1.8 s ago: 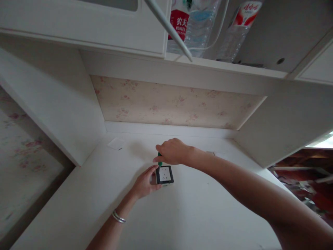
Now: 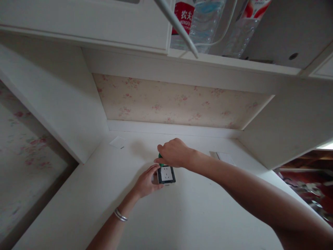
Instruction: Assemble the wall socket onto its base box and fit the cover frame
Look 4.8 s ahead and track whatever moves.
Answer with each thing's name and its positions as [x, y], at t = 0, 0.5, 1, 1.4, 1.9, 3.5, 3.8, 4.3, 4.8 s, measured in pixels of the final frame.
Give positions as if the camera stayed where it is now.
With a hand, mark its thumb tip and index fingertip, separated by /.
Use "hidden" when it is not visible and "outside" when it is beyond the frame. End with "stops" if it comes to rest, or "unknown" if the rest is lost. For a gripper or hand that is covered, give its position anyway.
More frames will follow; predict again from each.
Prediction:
green-handled screwdriver: [161, 159] [161, 159] [162, 158] [161, 158] [161, 159] [162, 159] [164, 159] [193, 170] [201, 180]
small metal screw: [122, 147] [122, 147] [122, 147] [122, 147] [122, 147] [122, 147] [122, 147] [122, 147] [135, 153]
left hand: [161, 186]/[160, 167] [161, 186]/[160, 167] [161, 189]/[158, 164] [161, 188]/[159, 166] [161, 188]/[159, 166] [161, 187]/[159, 165] [161, 187]/[159, 165] [131, 154]/[131, 152] [125, 148]/[125, 148]
right hand: [157, 161]/[163, 151] [157, 162]/[164, 152] [163, 160]/[162, 154] [154, 161]/[164, 151] [160, 162]/[158, 152] [158, 154]/[167, 155] [160, 154]/[169, 153] [206, 167]/[203, 176] [216, 181]/[213, 188]

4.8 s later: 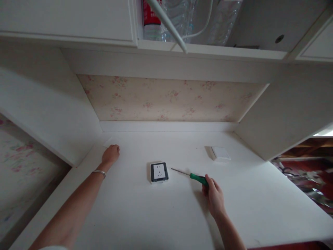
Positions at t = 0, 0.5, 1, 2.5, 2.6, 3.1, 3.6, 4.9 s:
small metal screw: [124, 154] [140, 160] [157, 166] [165, 167] [165, 167] hidden hidden hidden
left hand: [118, 149]/[119, 148] [127, 152]/[129, 151] [157, 167]/[158, 166] [164, 169]/[166, 168] [164, 169]/[166, 169] [162, 168]/[166, 171] [163, 170]/[166, 173] [164, 169]/[167, 173]

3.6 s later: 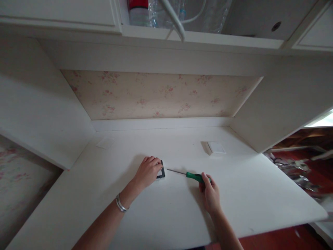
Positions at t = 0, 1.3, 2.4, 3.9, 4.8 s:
green-handled screwdriver: [189, 175] [189, 175] [178, 161] [164, 158] [159, 157]
black and white wall socket on base box: [160, 170] [160, 170] [154, 171] stops
left hand: [160, 168]/[163, 170] [161, 167]/[163, 171] [149, 184]/[145, 161] [150, 181]/[148, 163] unknown
right hand: [203, 174]/[201, 180] [204, 174]/[201, 180] [184, 154]/[187, 156] [165, 154]/[166, 148] [156, 157]/[157, 148]

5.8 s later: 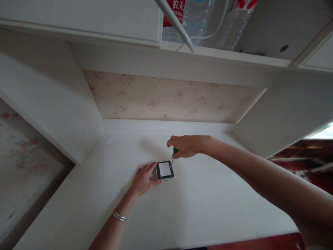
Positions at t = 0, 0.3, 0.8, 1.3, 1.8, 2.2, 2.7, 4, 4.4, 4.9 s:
right hand: [173, 156]/[170, 148] [176, 157]/[170, 148] [172, 153]/[173, 146] [174, 154]/[172, 146] [170, 153]/[176, 145] stops

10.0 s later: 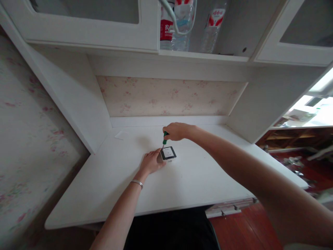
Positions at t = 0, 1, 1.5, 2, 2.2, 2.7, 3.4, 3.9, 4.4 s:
green-handled screwdriver: [165, 140] [165, 140] [165, 140] [164, 140] [164, 140] [164, 140] [164, 140] [176, 138] [176, 139]
right hand: [166, 138]/[166, 134] [165, 139]/[165, 135] [166, 139]/[165, 135] [168, 138]/[163, 137] [167, 139]/[162, 136] [162, 139]/[165, 134] [161, 137]/[165, 132] [177, 135]/[176, 133] [178, 136]/[176, 134]

